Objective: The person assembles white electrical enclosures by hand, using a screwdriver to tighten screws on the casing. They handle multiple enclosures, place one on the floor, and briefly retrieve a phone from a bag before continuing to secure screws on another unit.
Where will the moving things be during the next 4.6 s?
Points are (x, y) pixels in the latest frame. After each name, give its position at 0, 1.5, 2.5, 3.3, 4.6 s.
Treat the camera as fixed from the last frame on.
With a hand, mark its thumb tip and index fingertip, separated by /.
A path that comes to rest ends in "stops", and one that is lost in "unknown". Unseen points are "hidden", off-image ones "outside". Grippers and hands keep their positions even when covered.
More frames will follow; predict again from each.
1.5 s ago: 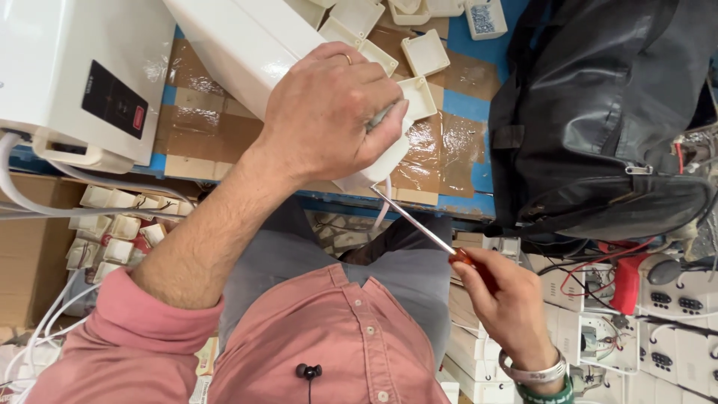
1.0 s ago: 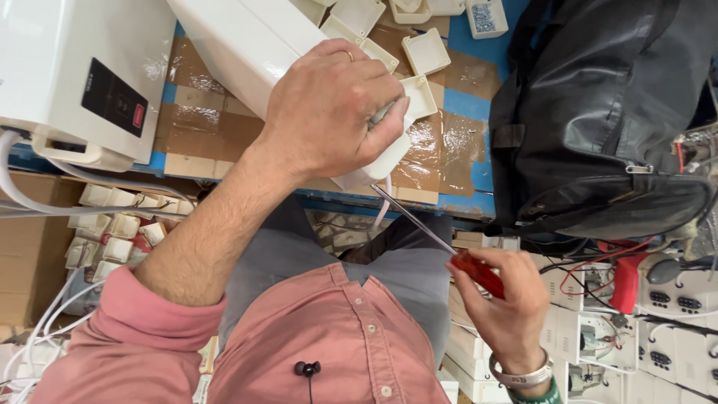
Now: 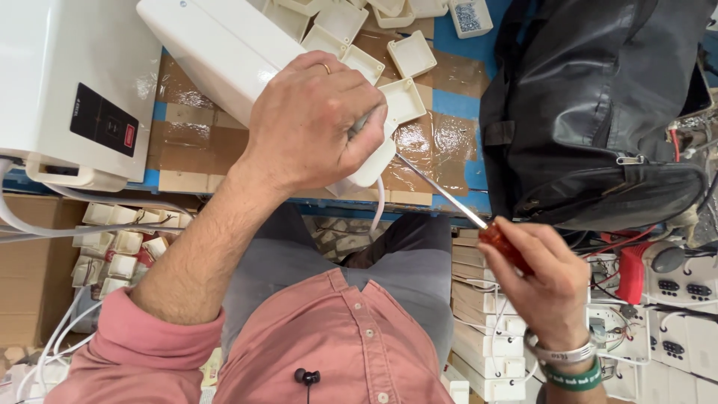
red-handled screwdriver: (480, 224) (478, 216) (476, 208) (484, 209) (486, 203)
left hand: (377, 116)/(368, 114) (415, 163)/(424, 164) (422, 161)/(436, 165) (421, 163)/(437, 157) (407, 158)/(425, 148)
right hand: (481, 246)/(498, 219) (538, 231)/(500, 261) (496, 229)/(491, 238) (504, 231)/(496, 218) (497, 233)/(509, 204)

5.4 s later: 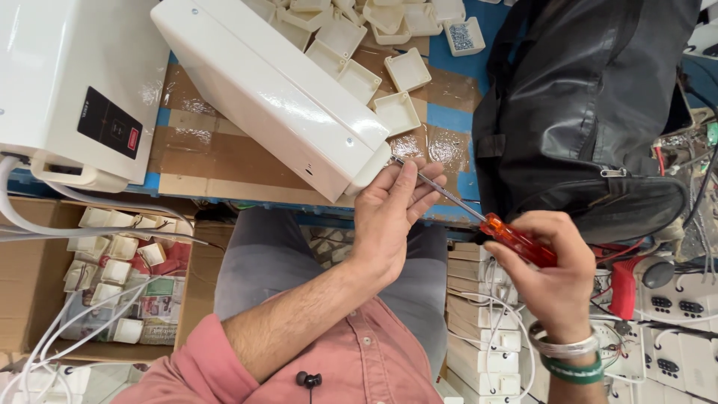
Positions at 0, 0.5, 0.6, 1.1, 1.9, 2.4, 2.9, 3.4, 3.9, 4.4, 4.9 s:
red-handled screwdriver: (482, 219) (484, 218) (485, 219) (484, 220) (481, 224) (486, 232) (409, 161) (402, 168) (412, 169) (445, 184) (458, 268)
cream plastic terminal cover: (372, 167) (372, 167) (372, 167) (372, 167) (372, 167) (372, 167) (376, 169) (375, 176) (382, 175) (388, 167) (388, 167)
left hand: (408, 168)/(425, 162) (405, 166)/(422, 159) (404, 168)/(422, 160) (408, 172)/(423, 163) (401, 167)/(424, 159) (420, 203)/(437, 196) (348, 225)/(365, 214) (344, 208)/(361, 195) (339, 202)/(361, 192) (345, 202)/(363, 195) (347, 206)/(362, 198)
right hand: (493, 241)/(521, 224) (506, 243)/(526, 228) (509, 254)/(530, 225) (520, 253)/(532, 216) (506, 249)/(507, 233) (463, 268)/(475, 260) (360, 194)/(393, 149) (357, 196)/(394, 149) (365, 196)/(395, 156) (408, 207)/(426, 176) (466, 286)/(468, 274)

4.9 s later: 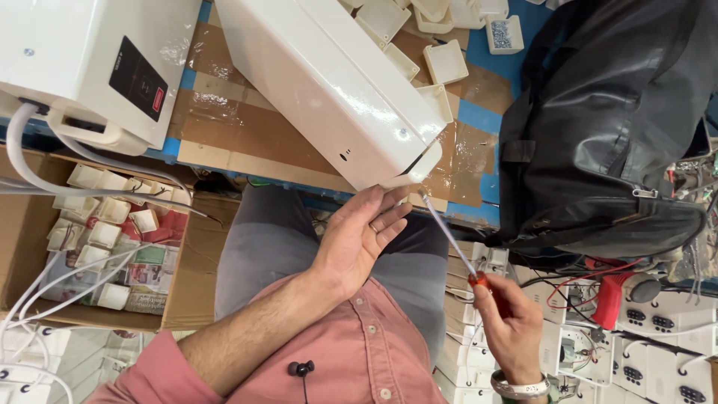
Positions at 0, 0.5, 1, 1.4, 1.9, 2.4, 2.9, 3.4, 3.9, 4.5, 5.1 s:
red-handled screwdriver: (471, 270) (458, 261) (450, 257) (450, 258) (454, 255) (459, 253) (460, 254) (460, 258) (464, 254) (460, 253) (452, 256)
left hand: (372, 195)/(387, 189) (383, 208)/(393, 197) (391, 204)/(400, 190) (390, 201)/(400, 190) (392, 200)/(404, 194) (394, 201)/(406, 197) (396, 200)/(406, 197) (397, 198)/(407, 199) (401, 195)/(412, 201) (404, 193)/(417, 204) (394, 194)/(413, 192)
right hand: (479, 289)/(480, 277) (466, 278)/(470, 267) (459, 276)/(457, 266) (470, 265)/(447, 274) (461, 273)/(466, 259) (477, 260)/(461, 274) (462, 268)/(474, 255) (500, 275)/(475, 268) (466, 268)/(484, 257) (480, 277)/(488, 259) (468, 281)/(469, 267)

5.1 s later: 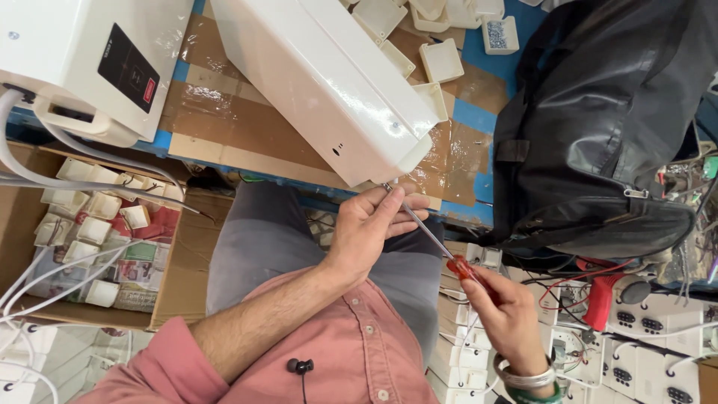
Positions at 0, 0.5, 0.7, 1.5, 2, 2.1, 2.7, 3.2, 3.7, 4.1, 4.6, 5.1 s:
red-handled screwdriver: (451, 257) (454, 259) (462, 254) (459, 257) (461, 263) (461, 266) (466, 261) (470, 270) (483, 280) (483, 276) (486, 265) (488, 250)
cream plastic terminal cover: (415, 156) (415, 156) (415, 156) (415, 156) (424, 184) (435, 189) hidden hidden hidden hidden hidden hidden
left hand: (395, 192)/(414, 191) (394, 190)/(415, 189) (394, 190)/(417, 188) (393, 188)/(411, 189) (402, 200)/(413, 179) (406, 210)/(410, 174) (395, 247)/(414, 217) (355, 251)/(378, 229) (347, 245)/(370, 223) (347, 244)/(369, 223) (349, 237)/(369, 220) (354, 241)/(375, 229)
right hand: (466, 283)/(467, 269) (484, 280)/(463, 272) (478, 280)/(481, 261) (461, 283)/(488, 259) (468, 286)/(476, 270) (467, 288)/(475, 271) (466, 279)/(465, 270) (472, 287)/(473, 278) (485, 298)/(482, 287) (485, 294)/(481, 284) (487, 284)/(484, 274) (489, 268)/(487, 261)

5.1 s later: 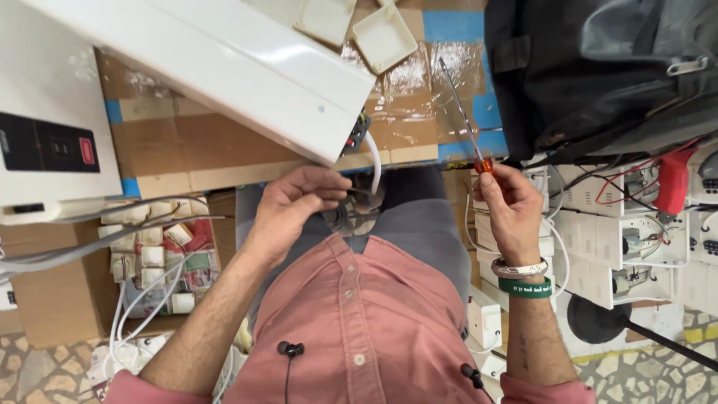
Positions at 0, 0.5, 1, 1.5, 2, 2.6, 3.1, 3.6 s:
red-handled screwdriver: (480, 157) (484, 145) (489, 141) (490, 137) (488, 138) (493, 140) (493, 138) (494, 130)
left hand: (318, 201)/(335, 181) (319, 205)/(336, 187) (315, 202)/(331, 185) (314, 199)/(329, 184) (310, 197)/(326, 183) (310, 197)/(324, 185) (311, 199)/(327, 186) (319, 212)/(336, 199)
right hand: (485, 178)/(484, 169) (488, 162)/(487, 154) (496, 159)/(489, 153) (497, 153)/(490, 150) (495, 155)/(489, 152) (502, 154)/(494, 153) (499, 152)/(492, 150) (501, 146)/(492, 143)

